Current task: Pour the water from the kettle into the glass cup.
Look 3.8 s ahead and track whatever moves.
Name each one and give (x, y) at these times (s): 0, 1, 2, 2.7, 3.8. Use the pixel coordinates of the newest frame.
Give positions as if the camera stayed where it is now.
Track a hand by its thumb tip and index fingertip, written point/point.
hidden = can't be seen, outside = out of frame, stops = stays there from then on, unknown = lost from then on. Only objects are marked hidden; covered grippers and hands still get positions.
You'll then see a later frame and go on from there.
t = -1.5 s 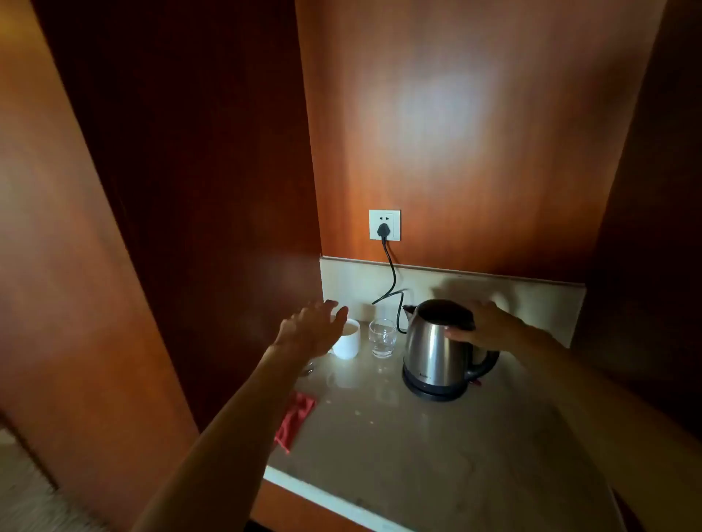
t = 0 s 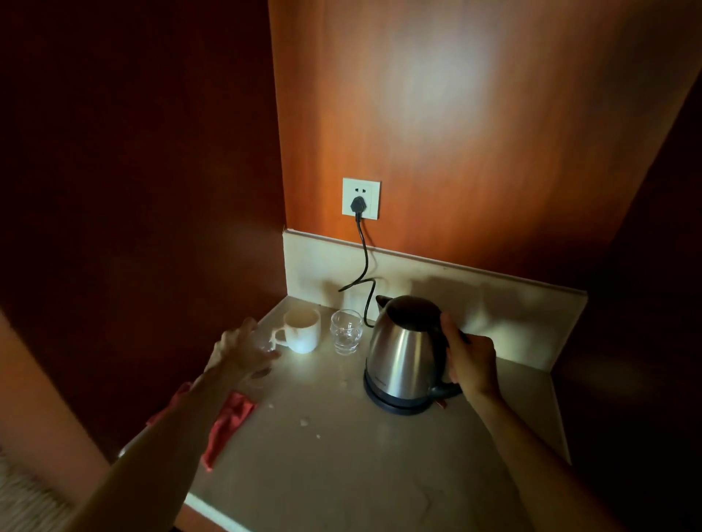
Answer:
stainless steel electric kettle: (407, 354) (407, 357) (403, 356) (418, 337) (369, 426)
clear glass cup: (259, 353) (330, 389) (320, 396) (317, 398) (291, 409)
left hand: (281, 352)/(256, 332) (360, 409)/(323, 372) (330, 428)/(323, 383) (329, 428)/(315, 379) (301, 441)/(288, 387)
right hand: (443, 317)/(448, 354) (444, 319)/(443, 355) (441, 316)/(449, 358) (452, 275)/(464, 313) (348, 346)/(391, 367)

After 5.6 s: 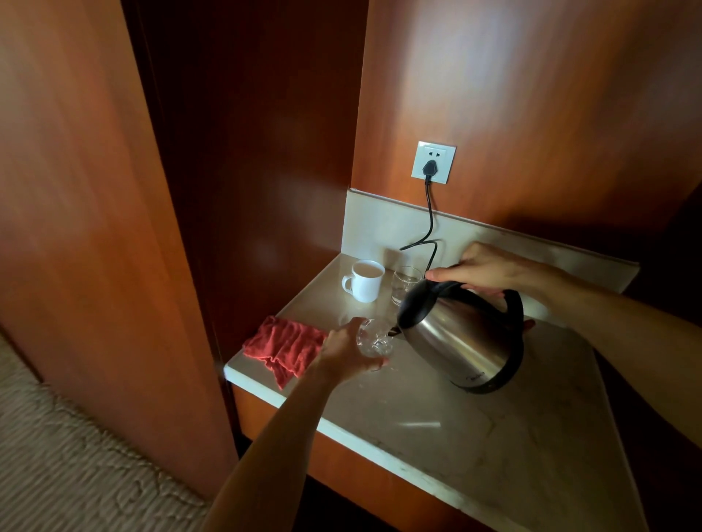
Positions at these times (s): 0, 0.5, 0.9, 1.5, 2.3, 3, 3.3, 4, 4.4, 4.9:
stainless steel electric kettle: (461, 337) (460, 337) (460, 334) (461, 334) (460, 331) (459, 330) (461, 340) (470, 298) (475, 301) (475, 303)
right hand: (426, 275)/(466, 286) (424, 274)/(465, 287) (422, 274)/(466, 284) (419, 274)/(464, 280) (415, 274)/(460, 278) (414, 273)/(462, 278) (425, 275)/(469, 292) (500, 240)/(516, 277) (518, 264)/(513, 296) (519, 271)/(511, 301)

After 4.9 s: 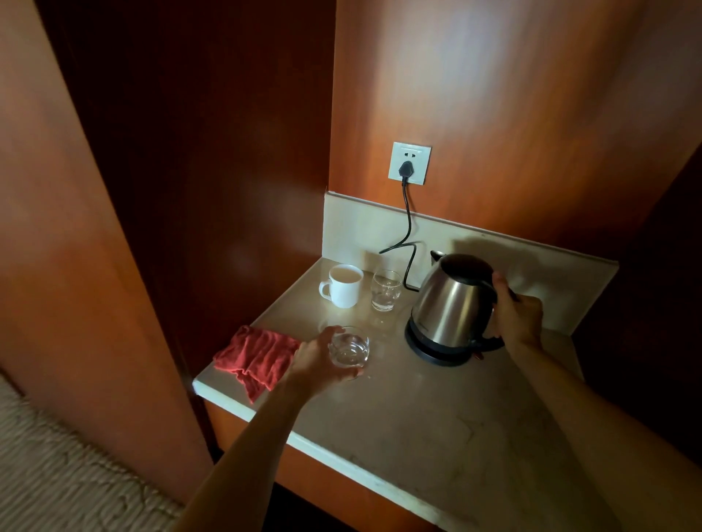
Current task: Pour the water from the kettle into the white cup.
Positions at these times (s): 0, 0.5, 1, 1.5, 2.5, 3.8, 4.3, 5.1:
stainless steel electric kettle: (451, 307) (450, 307) (447, 311) (446, 312) (447, 310) (449, 310) (449, 312) (461, 278)
clear glass cup: (349, 350) (350, 349) (349, 349) (349, 345) (304, 302) (298, 305) stops
white mug: (344, 286) (344, 286) (344, 286) (344, 286) (344, 286) (362, 324) (356, 352) (355, 353)
left hand: (364, 371)/(345, 330) (364, 372)/(345, 331) (365, 372)/(345, 330) (367, 367)/(342, 328) (326, 305)/(296, 272) (380, 340)/(347, 294) (377, 372)/(337, 336) (373, 375)/(339, 338)
right hand: (494, 274)/(487, 305) (496, 274)/(487, 305) (492, 277)/(485, 313) (488, 277)/(482, 311) (487, 279)/(485, 318) (489, 277)/(483, 312) (490, 277)/(487, 314) (511, 243)/(508, 281)

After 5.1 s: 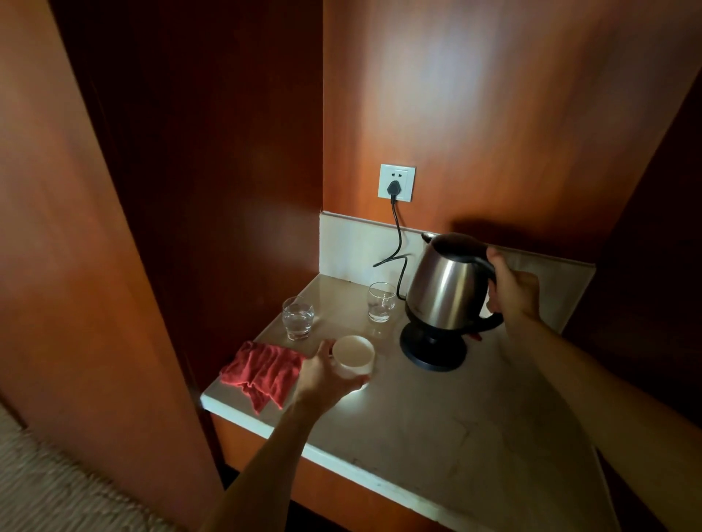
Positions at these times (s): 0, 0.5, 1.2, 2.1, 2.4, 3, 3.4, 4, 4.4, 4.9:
stainless steel electric kettle: (446, 284) (431, 356) (440, 366) (436, 363) (435, 361) (432, 358) stops
right hand: (489, 250)/(489, 285) (445, 285)/(469, 319) (420, 298)/(456, 318) (404, 296)/(442, 310) (398, 295)/(439, 310) (391, 294)/(433, 308) (387, 294)/(431, 304) stops

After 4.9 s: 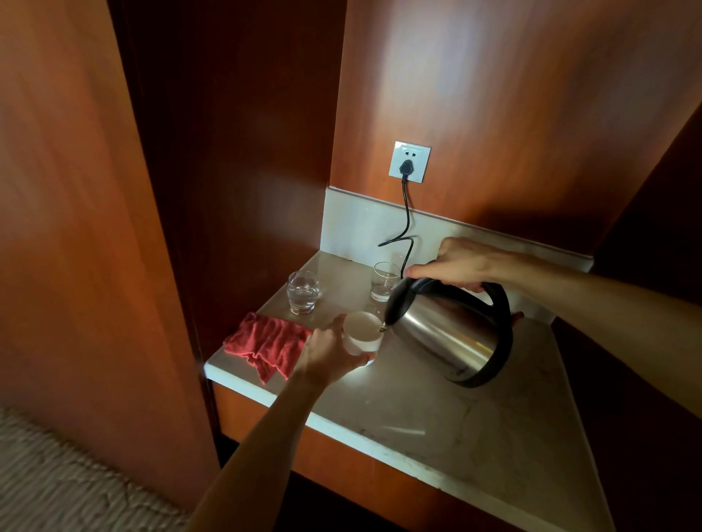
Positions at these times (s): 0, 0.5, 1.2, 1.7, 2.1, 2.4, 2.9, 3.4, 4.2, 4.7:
stainless steel electric kettle: (449, 331) (448, 328) (446, 325) (445, 324) (445, 323) (443, 320) (443, 319) (441, 318) (445, 317) (444, 297)
right hand: (406, 272)/(451, 283) (403, 272)/(446, 280) (399, 269)/(448, 277) (397, 270)/(445, 276) (394, 269)/(443, 274) (392, 269)/(438, 270) (391, 272)/(432, 268) (389, 270)/(429, 267) (466, 253)/(493, 286) (484, 262)/(482, 288)

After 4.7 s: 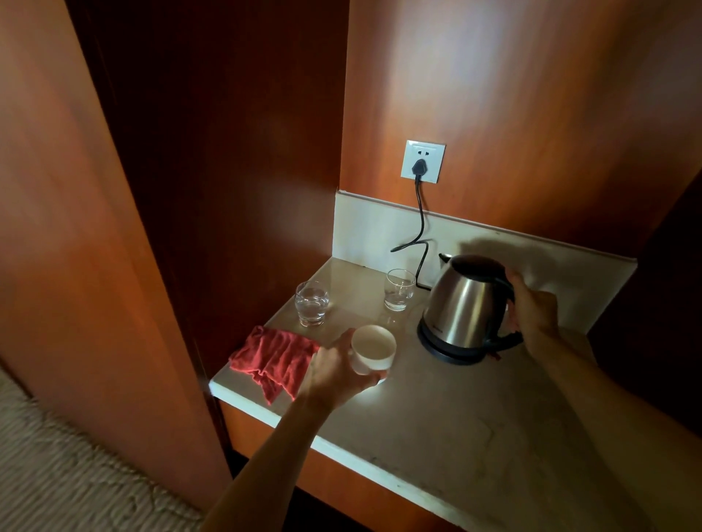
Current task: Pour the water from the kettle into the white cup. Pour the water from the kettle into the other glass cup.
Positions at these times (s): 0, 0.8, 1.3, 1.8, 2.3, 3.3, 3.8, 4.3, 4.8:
stainless steel electric kettle: (463, 308) (466, 309) (465, 308) (466, 307) (469, 306) (470, 308) (465, 306) (465, 321) (476, 363)
white mug: (373, 351) (378, 305) (369, 291) stops
clear glass cup: (399, 290) (399, 290) (399, 290) (399, 290) (404, 275) (379, 358) stops
left hand: (387, 371)/(360, 326) (394, 315)/(356, 290) (387, 300)/(348, 281) (422, 292)/(390, 266) (424, 285)/(396, 257) (409, 375)/(369, 333) (405, 377)/(372, 335) (400, 381)/(371, 338) (397, 382)/(372, 341)
right hand: (507, 270)/(505, 298) (508, 276)/(508, 310) (510, 276)/(513, 314) (509, 276)/(512, 313) (510, 276)/(515, 311) (513, 274)/(507, 308) (503, 268)/(498, 295) (486, 253)/(505, 289) (457, 287)/(499, 308)

